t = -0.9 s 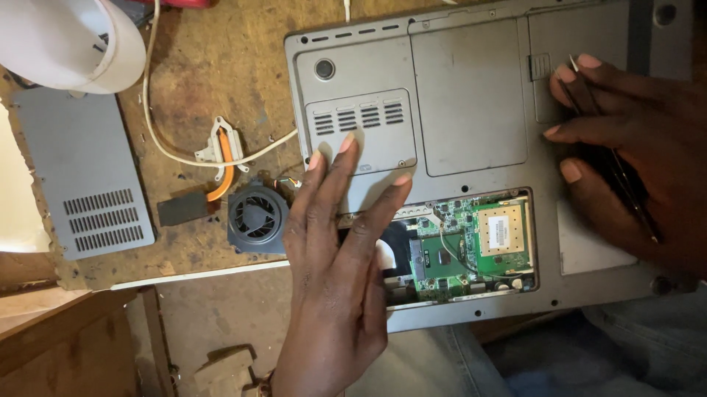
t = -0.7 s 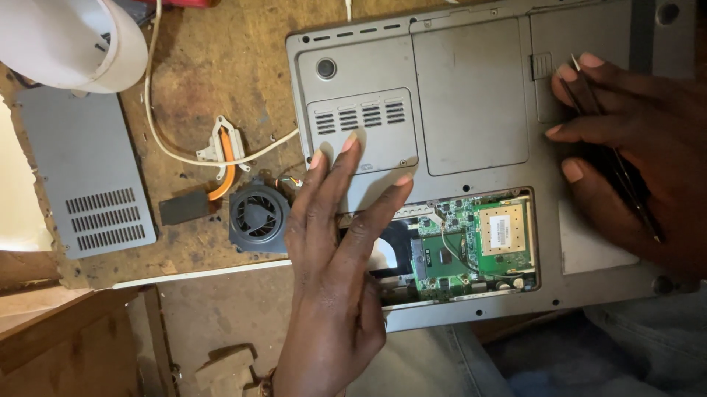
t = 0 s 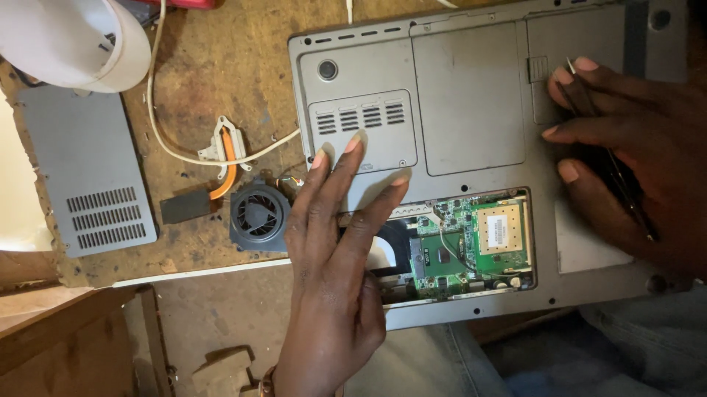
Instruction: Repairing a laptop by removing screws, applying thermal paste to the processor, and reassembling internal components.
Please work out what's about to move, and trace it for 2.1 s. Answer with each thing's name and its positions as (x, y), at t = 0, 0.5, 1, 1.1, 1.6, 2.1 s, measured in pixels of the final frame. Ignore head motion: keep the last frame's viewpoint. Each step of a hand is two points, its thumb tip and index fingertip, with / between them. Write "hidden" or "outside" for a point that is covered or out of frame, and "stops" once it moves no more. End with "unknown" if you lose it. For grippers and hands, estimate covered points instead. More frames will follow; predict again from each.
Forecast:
left hand: (360, 268)/(400, 184) (337, 253)/(377, 195) (337, 252)/(382, 198) (337, 253)/(383, 200) (335, 256)/(385, 206) (363, 255)/(396, 215)

